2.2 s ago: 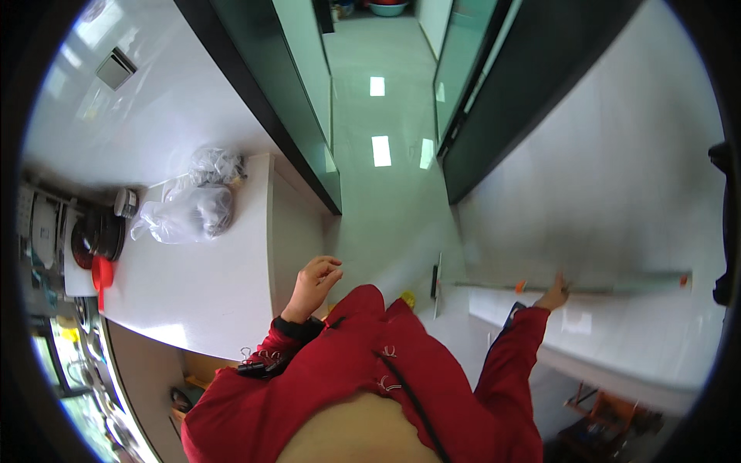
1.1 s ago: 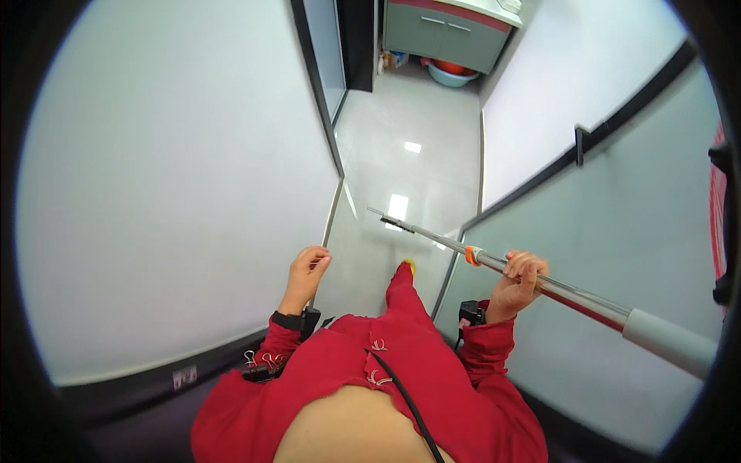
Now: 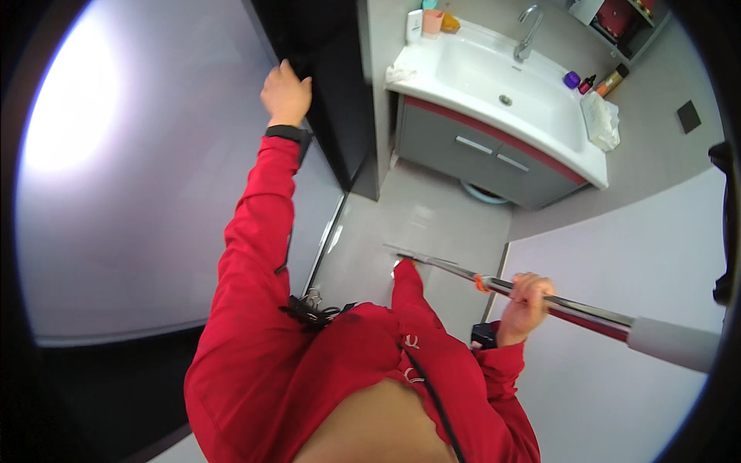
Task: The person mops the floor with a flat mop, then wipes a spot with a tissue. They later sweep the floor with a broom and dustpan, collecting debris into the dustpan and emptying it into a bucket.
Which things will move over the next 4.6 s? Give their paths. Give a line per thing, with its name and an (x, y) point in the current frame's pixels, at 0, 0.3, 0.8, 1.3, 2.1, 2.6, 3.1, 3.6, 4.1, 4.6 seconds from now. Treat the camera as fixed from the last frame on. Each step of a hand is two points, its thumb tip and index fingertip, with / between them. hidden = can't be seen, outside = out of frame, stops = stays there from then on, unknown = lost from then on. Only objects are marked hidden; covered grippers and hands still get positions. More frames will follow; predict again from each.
flat mop with steel pole, grey grip and orange collar: (509, 289) (481, 178) (332, 132) (240, 113) (137, 149) (97, 223) (104, 308) (120, 350) stops
black-framed frosted glass door: (162, 197) (190, 154) (159, 160) (104, 220) (101, 287) (119, 323) (152, 307) (142, 290) (151, 336) (156, 346)
left hand: (311, 74)/(291, 62) (311, 106)/(298, 107) (255, 111)/(242, 108) (172, 139)/(167, 141) (124, 236)/(120, 243) (121, 268)/(121, 274) (134, 278)/(132, 280) (128, 275)/(127, 283) (122, 280)/(116, 287) (172, 198)/(178, 198)
right hand: (542, 277)/(535, 285) (479, 177)/(480, 188) (313, 138)/(323, 147) (235, 101)/(239, 111) (133, 146)/(138, 147) (93, 227)/(97, 223) (104, 320)/(107, 316) (119, 361)/(123, 360) (131, 344)/(134, 347) (154, 304)/(155, 313)

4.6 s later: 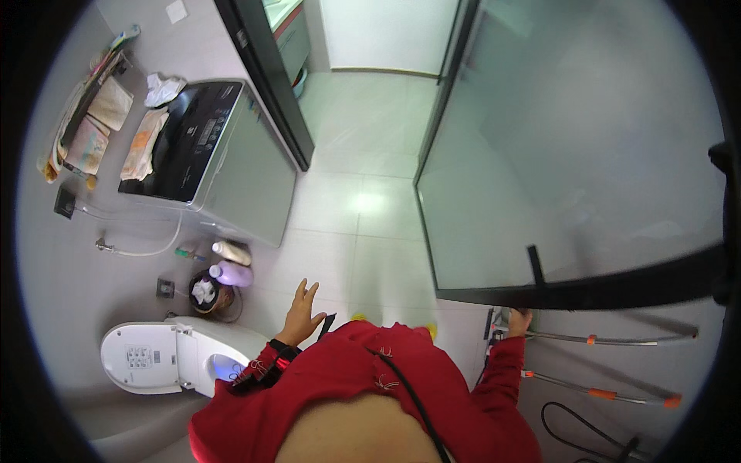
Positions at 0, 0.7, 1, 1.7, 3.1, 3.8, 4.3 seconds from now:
left hand: (325, 314)/(317, 283) (314, 132)/(313, 113) (328, 76)/(330, 62) (396, 9)/(396, 0) (487, 46)/(481, 49) (597, 82)/(594, 84) (619, 98)/(617, 100)
right hand: (508, 304)/(516, 295) (457, 344)/(458, 345) (396, 245)/(397, 248) (423, 82)/(425, 87) (572, 107)/(571, 109) (596, 144)/(595, 146) (642, 165)/(641, 166)

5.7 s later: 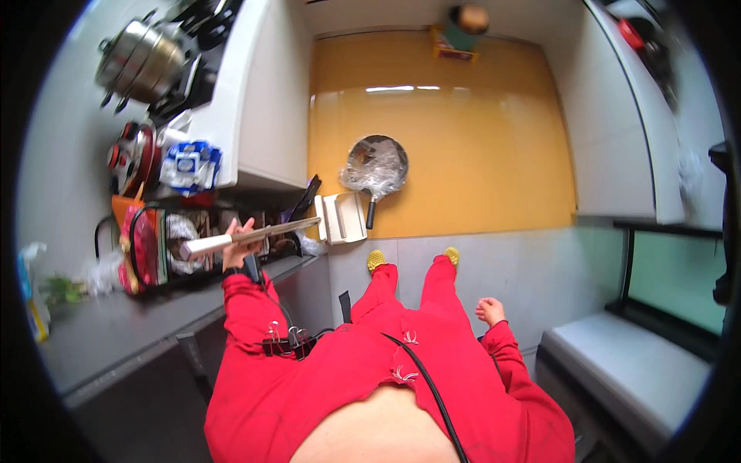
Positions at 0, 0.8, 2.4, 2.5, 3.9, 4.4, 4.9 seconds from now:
cream long-handled dustpan: (340, 218) (351, 243) (469, 272) (469, 272) (468, 270) (459, 277) (454, 277)
white broom with steel handle: (272, 230) (308, 279) (497, 335) (496, 333) (501, 330) (478, 339) (468, 345)
left hand: (233, 223)/(246, 223) (337, 333)/(335, 324) (499, 320)/(497, 324) (501, 320)/(499, 324) (496, 317)/(498, 320) (484, 324)/(486, 328) (481, 330)/(482, 333)
right hand: (481, 299)/(479, 299) (360, 361)/(350, 343) (511, 364)/(512, 361) (508, 364)/(510, 361) (516, 378)/(518, 369) (502, 390)/(504, 378) (488, 391)/(492, 379)

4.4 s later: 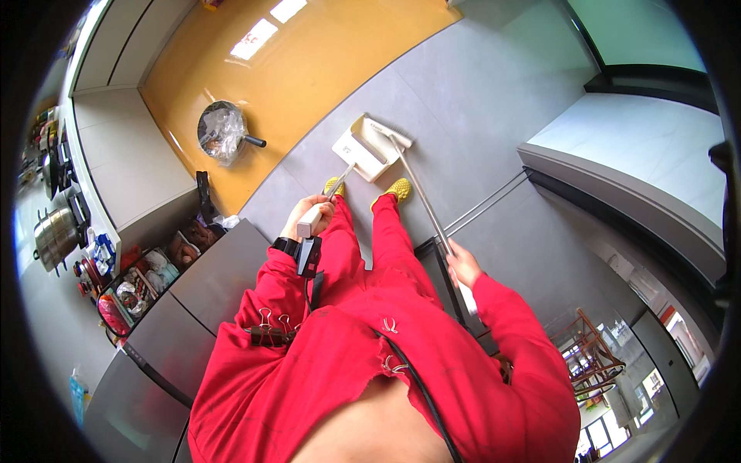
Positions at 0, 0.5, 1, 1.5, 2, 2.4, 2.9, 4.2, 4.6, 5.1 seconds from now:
cream long-handled dustpan: (370, 147) (367, 152) (353, 149) (346, 148) (360, 150) (384, 145) (455, 133) (411, 148) (410, 148) (431, 145)
white broom with steel handle: (424, 199) (417, 212) (427, 96) (429, 192) (411, 213) (447, 202) (464, 234) (334, 144) (372, 192) (356, 156)
left hand: (326, 197)/(332, 199) (326, 206)/(332, 208) (318, 221)/(324, 221) (309, 218)/(318, 217) (308, 218)/(315, 220) (311, 204)/(314, 204) (334, 140)/(339, 143) (405, 93)/(400, 93) (406, 91)/(402, 92) (415, 91)/(411, 92)
right hand: (449, 258)/(448, 239) (427, 268)/(432, 248) (440, 144)/(439, 123) (466, 267)/(466, 240) (433, 283)/(435, 258) (446, 261)/(453, 238) (419, 272)/(436, 261) (263, 132)/(281, 141) (337, 166)/(347, 180) (274, 141)/(293, 154)

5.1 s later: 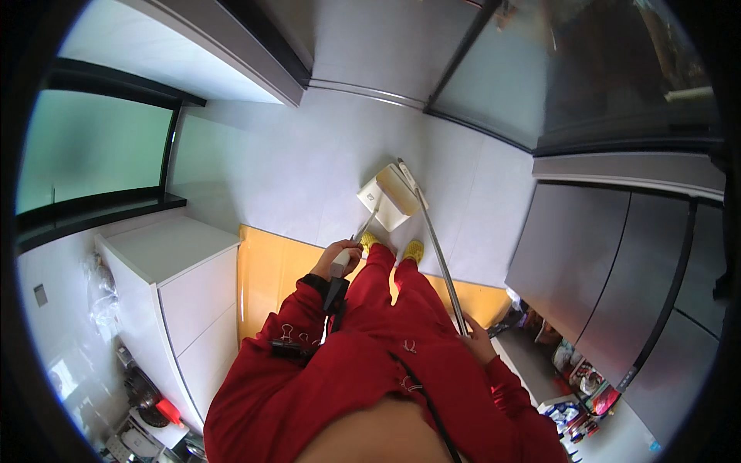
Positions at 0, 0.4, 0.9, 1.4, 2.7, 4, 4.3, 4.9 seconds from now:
cream long-handled dustpan: (390, 197) (352, 122) (317, 77) (306, 73) (295, 46) (289, 94) (279, 95) (271, 96)
white broom with steel handle: (440, 257) (421, 150) (375, 47) (360, 46) outside (256, 65) (233, 72) (214, 100)
left hand: (353, 243)/(356, 246) (320, 191)/(324, 193) (298, 127)/(302, 126) (286, 121)/(290, 120) (336, 64)/(336, 62) (336, 63)/(335, 61) (324, 51)/(323, 50) (304, 42)/(303, 42)
right hand: (457, 338)/(462, 313) (446, 229)/(454, 206) (392, 71)/(390, 64) (417, 43)/(405, 47) outside (262, 30)/(262, 45) (234, 36)/(234, 51) (203, 69)/(209, 82)

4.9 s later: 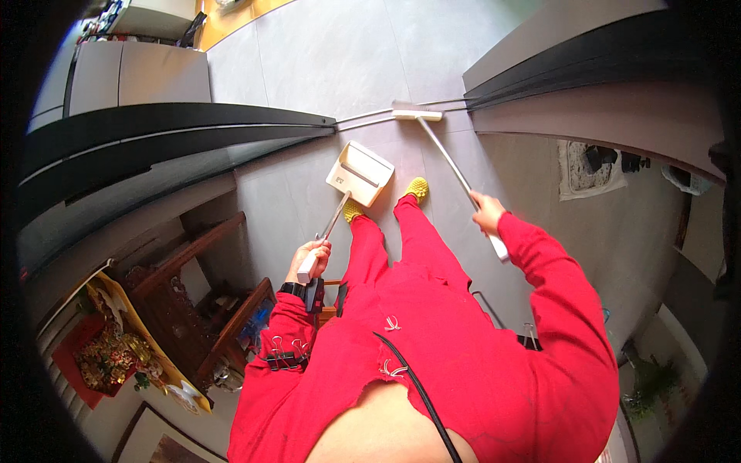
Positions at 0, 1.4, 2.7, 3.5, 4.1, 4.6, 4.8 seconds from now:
cream long-handled dustpan: (360, 174) (369, 173) (371, 197) (376, 200) (465, 225) (578, 243) (606, 249)
white broom with steel handle: (452, 164) (475, 201) (431, 241) (400, 261) (492, 291) (540, 313) (559, 311)
left hand: (320, 241)/(324, 242) (318, 238)/(323, 240) (304, 220)/(309, 225) (305, 221)/(308, 224) (393, 226)/(393, 226) (563, 212)/(560, 212) (605, 213)/(602, 212)
right hand: (479, 215)/(471, 193) (470, 255)/(480, 233) (410, 280)/(425, 264) (398, 314)/(405, 292) (470, 307)/(467, 310) (528, 320)/(522, 322) (550, 317)/(545, 318)

